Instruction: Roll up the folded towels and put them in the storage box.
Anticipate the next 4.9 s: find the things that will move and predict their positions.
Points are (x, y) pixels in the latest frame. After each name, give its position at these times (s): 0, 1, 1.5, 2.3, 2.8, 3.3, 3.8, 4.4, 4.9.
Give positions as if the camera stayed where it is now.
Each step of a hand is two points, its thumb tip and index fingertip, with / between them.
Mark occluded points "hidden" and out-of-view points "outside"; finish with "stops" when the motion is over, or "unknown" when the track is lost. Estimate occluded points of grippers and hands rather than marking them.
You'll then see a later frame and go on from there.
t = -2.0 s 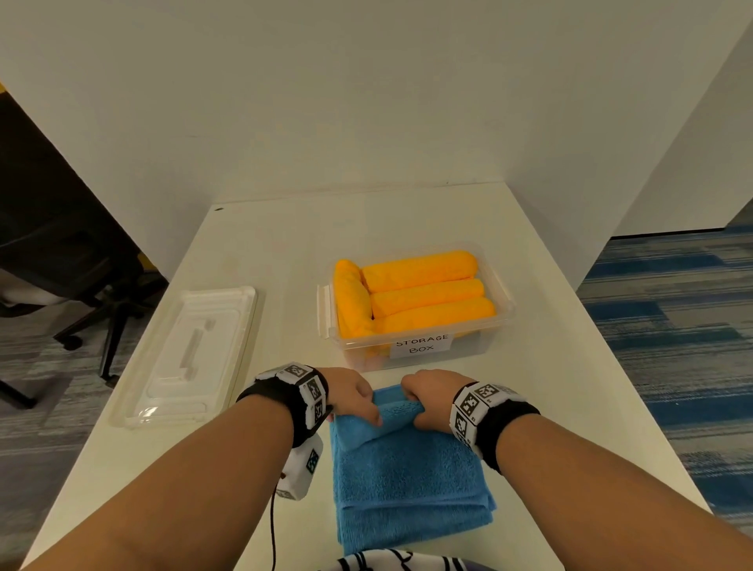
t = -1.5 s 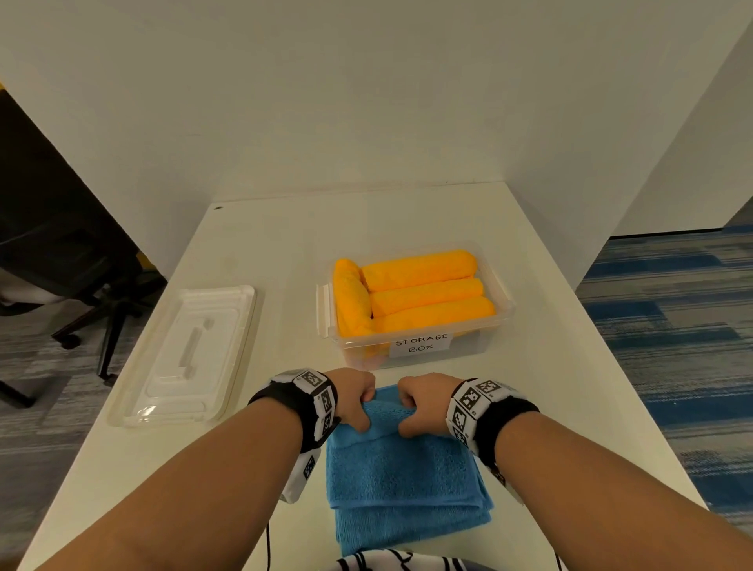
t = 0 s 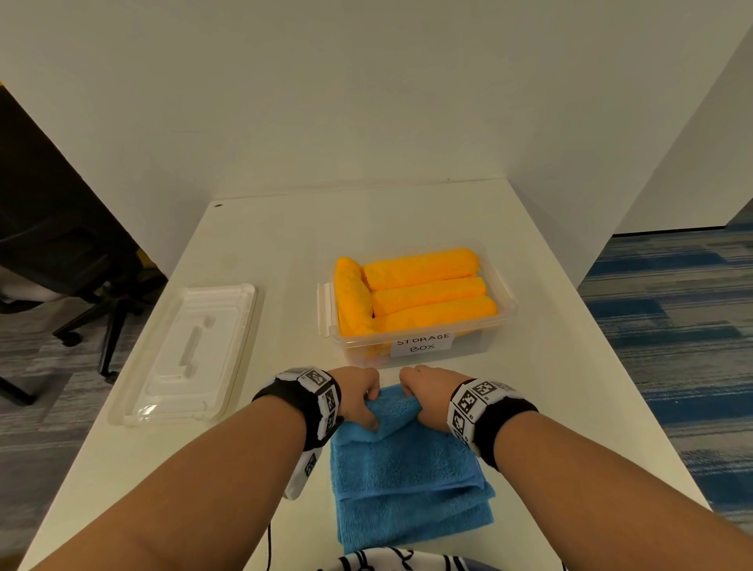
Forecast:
blue towel: (400, 443) (397, 434) (394, 426) (393, 412) (392, 414) (407, 314) (411, 316) (438, 320) (445, 326)
left hand: (378, 427)/(372, 395) (386, 427)/(375, 410) (377, 423)/(372, 388) (379, 425)/(384, 403) (362, 431)/(373, 397) (383, 330)/(381, 301) (375, 335)/(378, 313) (408, 330)/(398, 320) (406, 331)/(399, 323)
right hand: (422, 408)/(412, 394) (413, 415)/(407, 397) (397, 420)/(402, 389) (404, 411)/(404, 394) (401, 429)/(403, 394) (416, 326)/(423, 304) (423, 333)/(430, 320) (460, 330)/(457, 315) (485, 328)/(482, 321)

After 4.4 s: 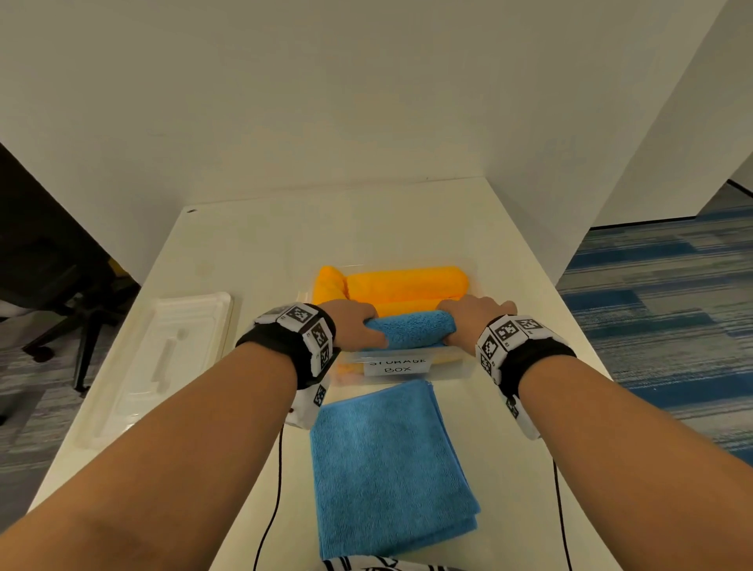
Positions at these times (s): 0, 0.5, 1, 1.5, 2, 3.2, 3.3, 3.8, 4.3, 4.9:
blue towel: (391, 466) (391, 466) (391, 466) (391, 466) (391, 466) (387, 462) (387, 463) (387, 466) (387, 456) (384, 430)
left hand: (385, 337)/(376, 326) (384, 338)/(378, 329) (387, 347)/(374, 337) (371, 336)/(360, 325) (358, 356)/(345, 376) (335, 403)/(321, 392) (340, 401)/(325, 389) (352, 404)/(335, 385) (346, 432)/(348, 416) (335, 418)/(334, 410)
right hand: (439, 333)/(436, 319) (463, 331)/(460, 324) (473, 337)/(477, 341) (465, 332)/(459, 325) (397, 363)/(413, 374) (387, 411)/(387, 382) (388, 413)/(383, 383) (371, 411)/(375, 405) (380, 394)/(375, 379) (395, 372)/(397, 369)

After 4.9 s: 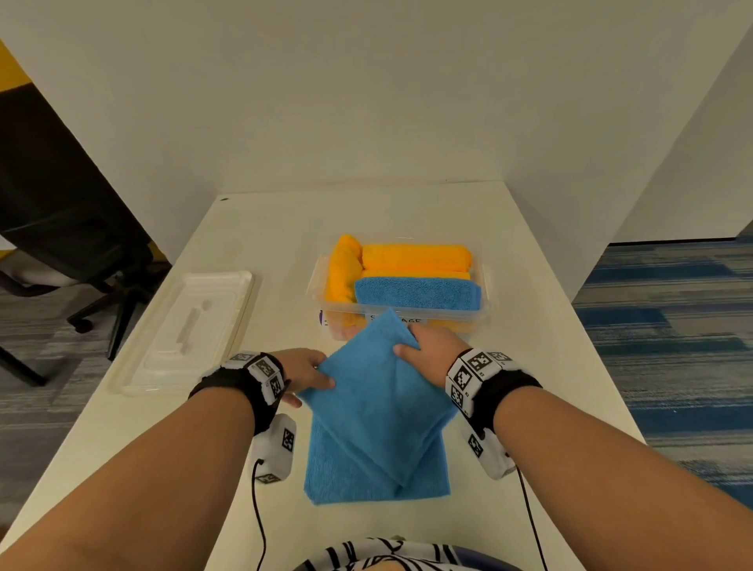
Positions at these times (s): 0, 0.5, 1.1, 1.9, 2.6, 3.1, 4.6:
blue towel: (379, 398) (386, 414) (385, 415) (380, 427) (379, 432) (380, 437) (370, 429)
left hand: (335, 384)/(335, 377) (330, 381)/(308, 365) (328, 419)/(319, 414) (334, 403)/(306, 403) (339, 384)/(333, 365) (351, 402)/(341, 398) (344, 417)/(355, 392)
right hand: (393, 344)/(396, 343) (413, 376)/(434, 382) (427, 405)/(446, 407) (418, 421)/(445, 421) (394, 369)/(385, 351) (396, 391)/(397, 389) (379, 414)/(383, 388)

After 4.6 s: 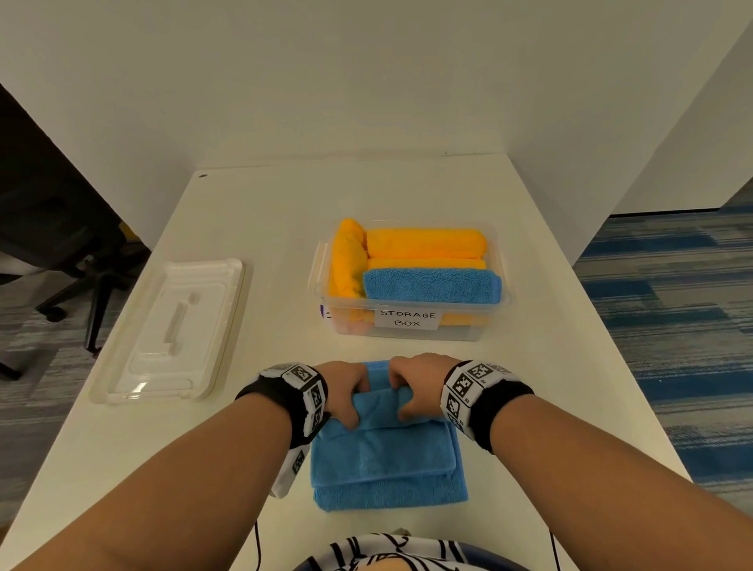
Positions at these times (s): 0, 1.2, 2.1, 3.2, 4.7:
blue towel: (385, 432) (381, 402) (398, 292) (414, 259) (419, 276)
left hand: (358, 421)/(366, 392) (358, 408)/(360, 376) (373, 304)/(376, 282) (385, 270)/(381, 257) (393, 285)/(380, 268)
right hand: (396, 417)/(396, 388) (389, 411)/(389, 386) (419, 299)/(424, 279) (450, 257)/(437, 237) (466, 273)/(452, 266)

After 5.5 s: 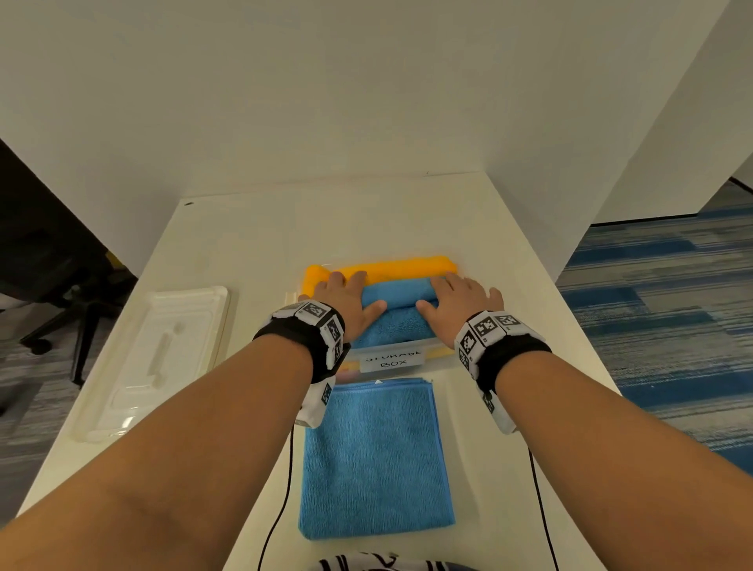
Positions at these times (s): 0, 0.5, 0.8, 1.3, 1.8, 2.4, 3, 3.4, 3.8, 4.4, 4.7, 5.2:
blue towel: (375, 457) (375, 457) (375, 457) (374, 457) (375, 455) (375, 459) (365, 451) (355, 452) (354, 441) (356, 420) (371, 444) (371, 444)
left hand: (384, 302)/(362, 275) (344, 312)/(318, 307) (327, 343)/(311, 356) (328, 443)/(299, 452) (336, 444)/(327, 430) (328, 499)/(308, 508) (320, 443)/(322, 437) (310, 419)/(332, 412) (322, 403)/(348, 386) (325, 396)/(315, 391) (318, 421)/(300, 394) (318, 424)/(295, 399)
right hand: (421, 297)/(432, 276) (403, 318)/(416, 284) (380, 370)/(391, 375) (401, 441)/(416, 433) (394, 433)/(395, 409) (394, 450)/(409, 439) (347, 499)/(369, 463) (361, 421)/(358, 364) (350, 410)/(362, 409) (384, 401)/(400, 394) (408, 440)/(425, 422) (425, 432)/(444, 435)

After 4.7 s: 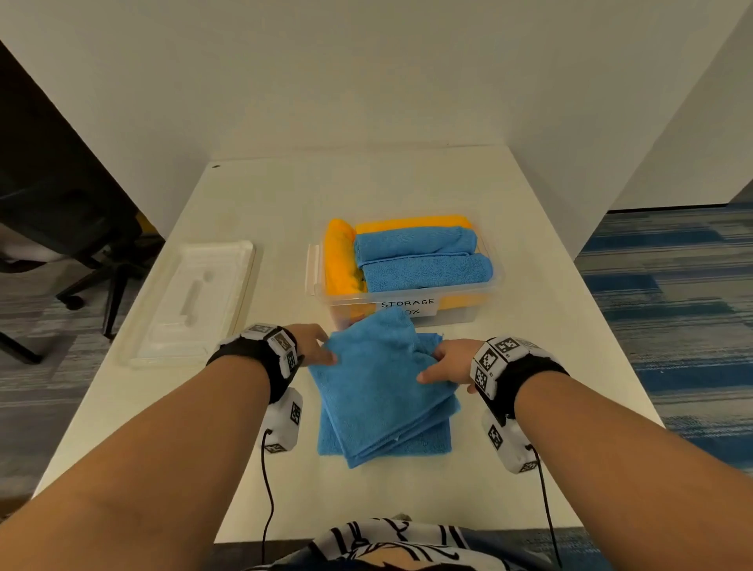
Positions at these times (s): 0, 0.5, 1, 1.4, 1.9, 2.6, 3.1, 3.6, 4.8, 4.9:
blue towel: (382, 383) (383, 382) (391, 388) (390, 388) (391, 391) (394, 394) (393, 388) (393, 390) (384, 367) (385, 363)
left hand: (336, 358)/(319, 336) (335, 360)/(314, 341) (335, 354)/(317, 356) (338, 344)/(332, 338) (348, 343)/(338, 342) (351, 363)/(345, 358) (351, 369)/(348, 357) (370, 385)/(359, 367) (390, 369)/(377, 348) (387, 369)/(383, 347)
right hand: (417, 376)/(434, 366) (434, 372)/(451, 375) (421, 373)/(447, 368) (426, 368)/(441, 368) (414, 341)/(426, 321) (411, 359)/(420, 355) (419, 353)/(409, 344) (417, 354)/(406, 352) (402, 345)/(398, 329) (403, 345)/(398, 328)

